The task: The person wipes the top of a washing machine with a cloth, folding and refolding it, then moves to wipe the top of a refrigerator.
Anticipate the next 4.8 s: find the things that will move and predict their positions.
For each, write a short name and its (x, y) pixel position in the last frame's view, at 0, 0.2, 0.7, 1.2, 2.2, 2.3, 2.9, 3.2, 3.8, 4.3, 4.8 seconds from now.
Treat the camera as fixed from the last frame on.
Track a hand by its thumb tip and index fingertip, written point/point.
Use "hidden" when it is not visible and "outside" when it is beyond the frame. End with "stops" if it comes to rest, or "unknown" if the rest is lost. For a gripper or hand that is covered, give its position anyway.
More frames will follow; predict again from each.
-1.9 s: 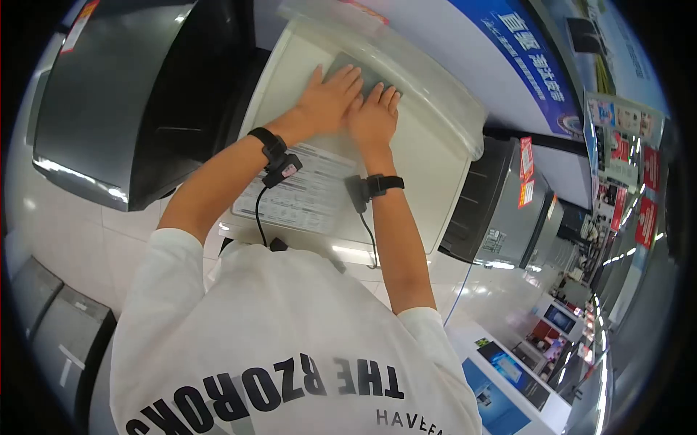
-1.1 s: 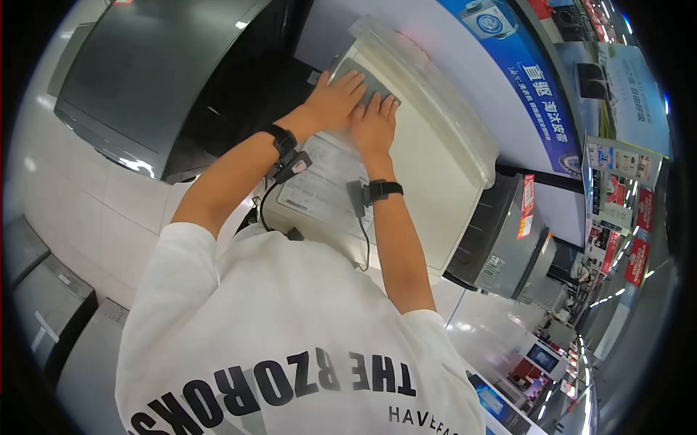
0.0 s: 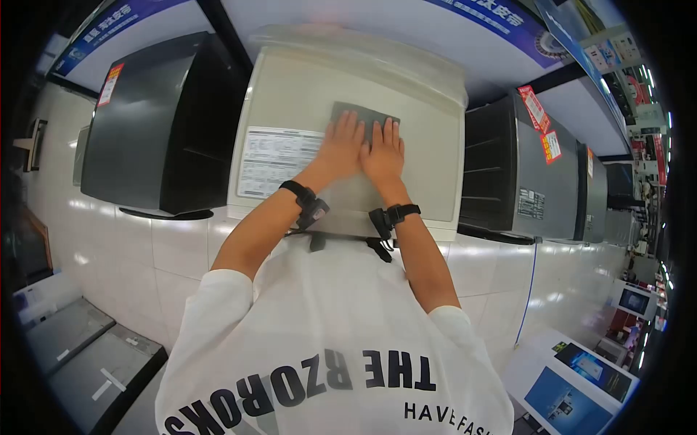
gray folded cloth: (365, 123) (412, 134) (442, 133) (433, 127) (279, 86) (266, 85) (271, 82) (317, 89) (426, 124) (433, 130) (361, 108)
left hand: (363, 148)/(360, 122) (407, 158)/(405, 134) (436, 158)/(435, 134) (438, 174)/(434, 142) (295, 133)/(284, 106) (284, 129)/(272, 103) (289, 127)/(274, 99) (333, 139)/(321, 109) (427, 177)/(428, 145) (432, 184)/(436, 152) (367, 165)/(363, 132)
right hand: (367, 144)/(378, 123) (411, 154)/(423, 136) (441, 152)/(451, 136) (432, 134)/(445, 120) (285, 97)/(279, 77) (273, 95)/(268, 75) (283, 85)/(273, 70) (329, 92)/(318, 77) (434, 126)/(428, 112) (442, 131)/(436, 119) (368, 109)/(361, 96)

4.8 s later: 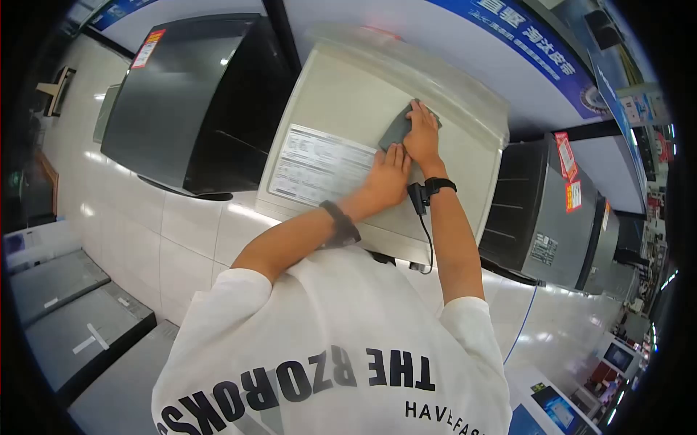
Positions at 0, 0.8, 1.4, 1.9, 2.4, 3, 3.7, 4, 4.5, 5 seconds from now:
gray folded cloth: (407, 128) (310, 98) (375, 122) (463, 169) (475, 188) (389, 170) (381, 184) (383, 185) (461, 215) (477, 211)
left hand: (403, 187)/(406, 153) (325, 152)/(314, 122) (383, 183)/(378, 147) (449, 225)/(458, 192) (461, 242)/(469, 216) (387, 227)/(380, 220) (362, 244)/(362, 232) (364, 243)/(371, 230) (434, 267)/(447, 252) (460, 261)/(469, 252)
right hand: (413, 130)/(409, 116) (322, 94)/(311, 85) (386, 118)/(374, 99) (468, 167)/(464, 155) (478, 187)/(476, 177) (385, 174)/(380, 165) (376, 191)/(376, 177) (379, 190)/(381, 169) (456, 221)/(458, 202) (473, 215)/(473, 197)

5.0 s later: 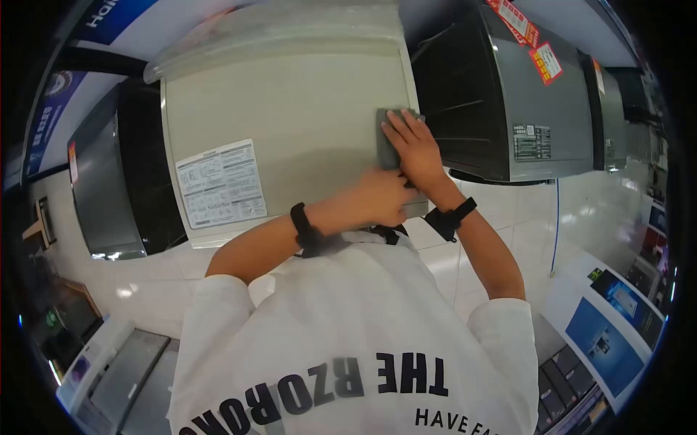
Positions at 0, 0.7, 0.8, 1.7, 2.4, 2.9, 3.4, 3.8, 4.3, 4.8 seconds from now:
gray folded cloth: (399, 139) (319, 103) (300, 103) (188, 113) (190, 85) (189, 85) (191, 124) (202, 131) (316, 100) (373, 95)
left hand: (398, 211)/(411, 193) (324, 163)/(328, 151) (294, 157)/(298, 142) (184, 129)/(173, 114) (181, 99)/(174, 89) (186, 96)/(177, 79) (190, 134)/(178, 115) (204, 141)/(186, 123) (319, 117)/(302, 88) (373, 118)/(360, 88)
right hand: (398, 146)/(385, 125) (324, 99)/(313, 79) (306, 98)/(303, 75) (196, 131)/(205, 100) (197, 101)/(207, 67) (194, 113)/(193, 83) (201, 153)/(196, 122) (216, 154)/(207, 128) (324, 129)/(331, 101) (377, 124)/(387, 96)

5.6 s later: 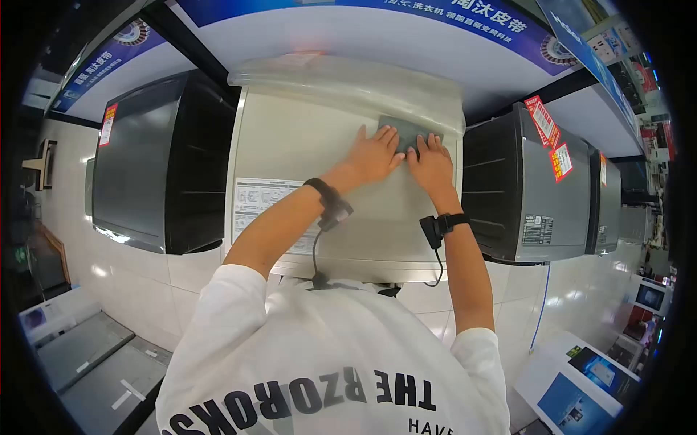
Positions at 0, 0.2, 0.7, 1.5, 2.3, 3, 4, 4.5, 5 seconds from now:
gray folded cloth: (409, 136) (376, 124) (282, 105) (259, 139) (353, 165) (428, 146) (267, 123) (270, 126) (389, 145)
left hand: (397, 156)/(393, 136) (364, 137)/(360, 122) (274, 115)/(273, 104) (254, 158)/(249, 140) (349, 192)/(339, 161) (418, 172)/(416, 146) (268, 171)/(264, 170) (277, 177)/(272, 171) (382, 198)/(378, 184)
right hand: (412, 150)/(421, 137) (377, 140)/(389, 124) (284, 120)/(296, 105) (261, 161)/(270, 141) (357, 185)/(366, 164) (430, 161)/(439, 146) (258, 133)/(260, 122) (259, 130)/(259, 118) (378, 143)/(382, 129)

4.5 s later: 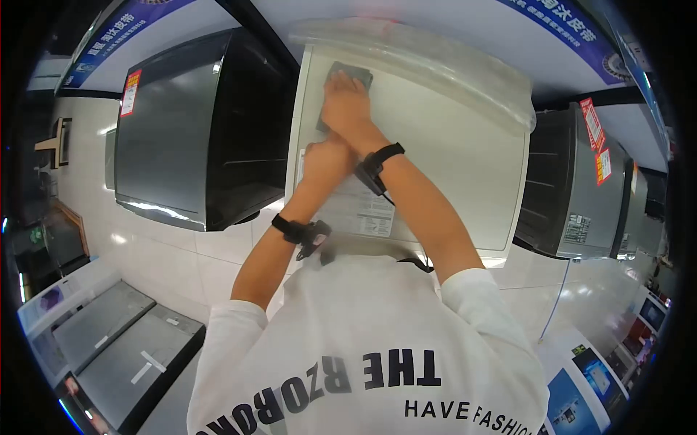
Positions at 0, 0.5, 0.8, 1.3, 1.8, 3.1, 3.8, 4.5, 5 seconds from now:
gray folded cloth: (344, 95) (469, 130) (504, 152) (496, 168) (419, 153) (516, 182) (423, 168) (472, 180) (516, 191)
left hand: (352, 152)/(345, 146) (457, 184)/(455, 169) (488, 197)/(488, 186) (471, 216)/(474, 204) (401, 210)/(402, 201) (488, 229)/(496, 218) (401, 222)/(406, 216) (446, 230)/(451, 221) (487, 235)/(496, 225)
right hand: (329, 97)/(329, 84) (457, 127)/(462, 112) (497, 146)/(498, 134) (487, 164)/(490, 149) (404, 155)/(402, 140) (503, 182)/(505, 167) (408, 170)/(406, 148) (456, 179)/(457, 166) (504, 190)/(508, 173)

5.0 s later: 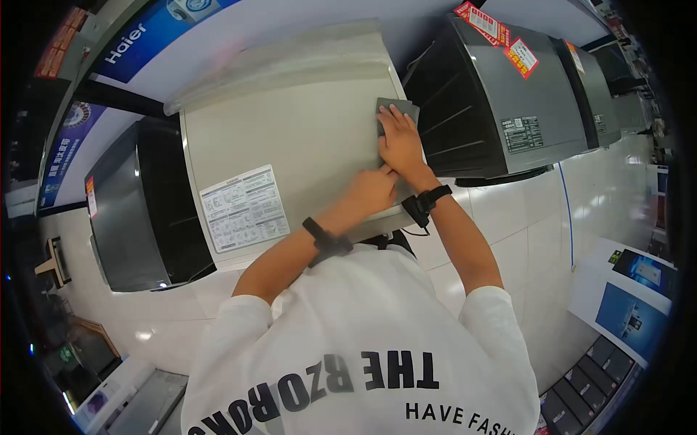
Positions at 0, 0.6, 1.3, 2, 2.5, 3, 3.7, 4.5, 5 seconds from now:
gray folded cloth: (397, 129) (321, 161) (285, 178) (400, 154) (379, 163) (282, 183) (305, 182) (394, 156) (305, 183)
left hand: (389, 188)/(396, 174) (328, 226)/(326, 212) (304, 245)/(300, 234) (395, 221)/(397, 208) (366, 224)/(379, 213) (285, 254)/(295, 233) (300, 244)/(317, 230) (375, 228)/(393, 218) (300, 251)/(308, 247)
right hand: (385, 136)/(379, 117) (311, 172)/(302, 152) (281, 189)/(270, 175) (391, 163)/(383, 148) (367, 173)/(362, 156) (278, 194)/(268, 180) unknown

